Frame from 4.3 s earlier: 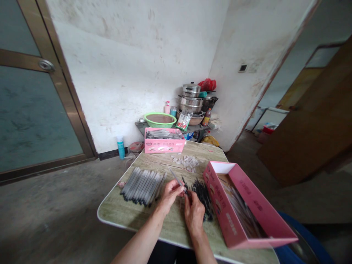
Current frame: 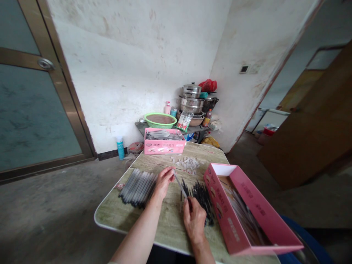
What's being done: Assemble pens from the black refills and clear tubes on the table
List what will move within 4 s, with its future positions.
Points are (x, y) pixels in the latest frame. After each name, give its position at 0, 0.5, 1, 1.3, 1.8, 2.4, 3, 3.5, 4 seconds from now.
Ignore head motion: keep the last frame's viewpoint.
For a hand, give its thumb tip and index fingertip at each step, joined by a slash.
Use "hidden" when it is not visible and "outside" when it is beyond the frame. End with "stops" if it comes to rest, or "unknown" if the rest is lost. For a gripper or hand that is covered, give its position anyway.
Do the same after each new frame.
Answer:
clear pen tube with black tip: (180, 186) (181, 187) (181, 186) (182, 186) (160, 188) stops
clear pen tube: hidden hidden hidden hidden hidden hidden hidden (233, 192) (218, 184)
left hand: (174, 171)/(175, 169) (174, 172)/(175, 170) (176, 172)/(176, 170) (177, 173)/(178, 170) (163, 173)/(164, 171) (179, 186)/(183, 183) (180, 190)/(185, 188) (182, 194)/(182, 193) (178, 194)/(177, 195)
right hand: (187, 202)/(185, 201) (189, 201)/(186, 205) (189, 201)/(186, 210) (188, 200)/(185, 210) (196, 201)/(192, 202) (258, 197)/(254, 201) (239, 207)/(235, 207) (241, 203)/(240, 202) (213, 198)/(216, 204)

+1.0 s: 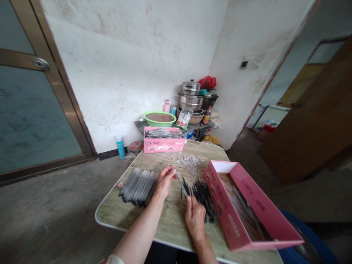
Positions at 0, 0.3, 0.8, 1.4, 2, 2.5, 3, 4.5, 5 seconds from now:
clear pen tube with black tip: (181, 184) (182, 184) (160, 186) stops
clear pen tube: hidden hidden hidden hidden hidden (234, 188) (218, 181) (185, 191) (178, 191)
black pen refill: hidden hidden hidden (182, 192) (182, 192) (179, 192) (182, 188) (183, 199) hidden
left hand: (175, 170)/(175, 168) (177, 170)/(178, 168) (163, 171)/(164, 169) (179, 184)/(183, 180) (180, 188)/(185, 186) (182, 191)/(182, 190) (178, 192)/(177, 193) unknown
right hand: (190, 199)/(187, 207) (188, 198)/(185, 207) (196, 198)/(192, 199) (258, 193)/(254, 197) (239, 203)/(235, 203) (241, 199)/(240, 199) (213, 195)/(216, 201) (184, 199)/(183, 207) (191, 188)/(191, 196)

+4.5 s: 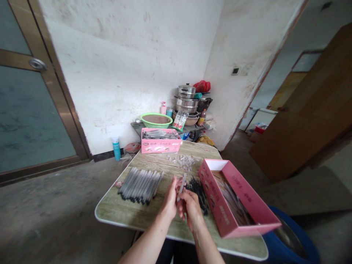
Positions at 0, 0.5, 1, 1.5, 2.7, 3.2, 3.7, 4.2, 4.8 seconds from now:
clear pen tube: (181, 187) (175, 188) (174, 188) (173, 185) (176, 186) (178, 185) (180, 187) stops
right hand: (180, 194)/(180, 201) (187, 185)/(187, 192) (191, 185)/(189, 188) (199, 201)/(196, 203) (191, 198)/(191, 199) (192, 195)/(192, 192) (191, 195)/(190, 192) (193, 194)/(189, 196) (194, 193)/(191, 198)

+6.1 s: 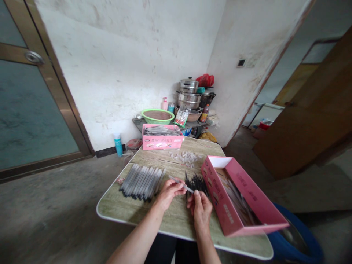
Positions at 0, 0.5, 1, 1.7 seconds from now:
clear pen tube: (184, 186) (185, 181) (191, 179) (184, 182)
small clear end cap: hidden hidden (179, 157) (173, 165)
left hand: (182, 184)/(183, 183) (188, 179)/(188, 179) unknown
right hand: (197, 192)/(192, 197) (190, 195)/(188, 193) (195, 194)/(194, 192) (190, 196)/(189, 194)

